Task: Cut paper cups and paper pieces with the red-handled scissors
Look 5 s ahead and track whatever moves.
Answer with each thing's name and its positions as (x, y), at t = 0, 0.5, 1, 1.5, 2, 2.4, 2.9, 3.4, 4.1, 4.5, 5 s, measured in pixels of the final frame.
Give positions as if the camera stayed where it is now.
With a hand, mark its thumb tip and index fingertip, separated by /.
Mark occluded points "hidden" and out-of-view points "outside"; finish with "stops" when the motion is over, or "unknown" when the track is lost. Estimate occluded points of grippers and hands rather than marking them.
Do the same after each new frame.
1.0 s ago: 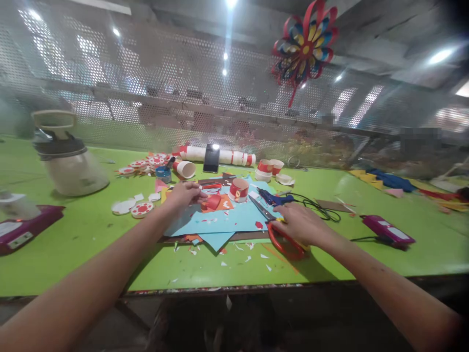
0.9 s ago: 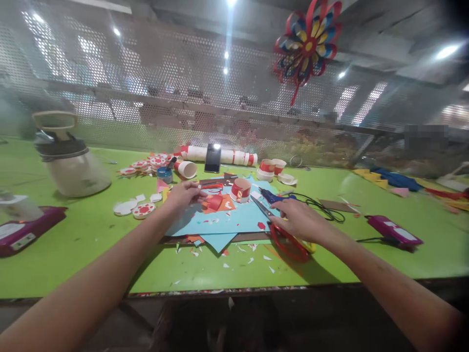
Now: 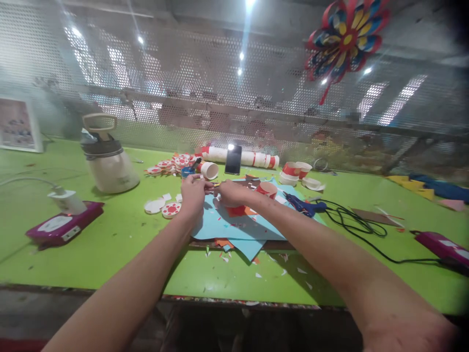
small white paper piece: hidden hidden (220, 191) (251, 204) (251, 206) (251, 208) (253, 209) (243, 190) (252, 200) (251, 199) (252, 202)
left hand: (205, 179)/(204, 176) (208, 183)/(206, 177) (218, 186)/(217, 187) (256, 205)/(254, 209) (256, 209)/(253, 210) (254, 211)/(251, 211) (259, 212)/(257, 215) (246, 196)/(241, 194) (259, 209)/(257, 208) (257, 210)/(254, 209) (253, 206)/(255, 205)
right hand: (217, 203)/(216, 199) (216, 205)/(216, 201) (224, 199)/(227, 199) (253, 202)/(257, 205) (255, 206)/(252, 207) (257, 206)/(254, 209) (255, 209)/(253, 210) (261, 189)/(263, 201) (253, 201)/(256, 208) (255, 198)/(255, 203) (253, 200)/(255, 203)

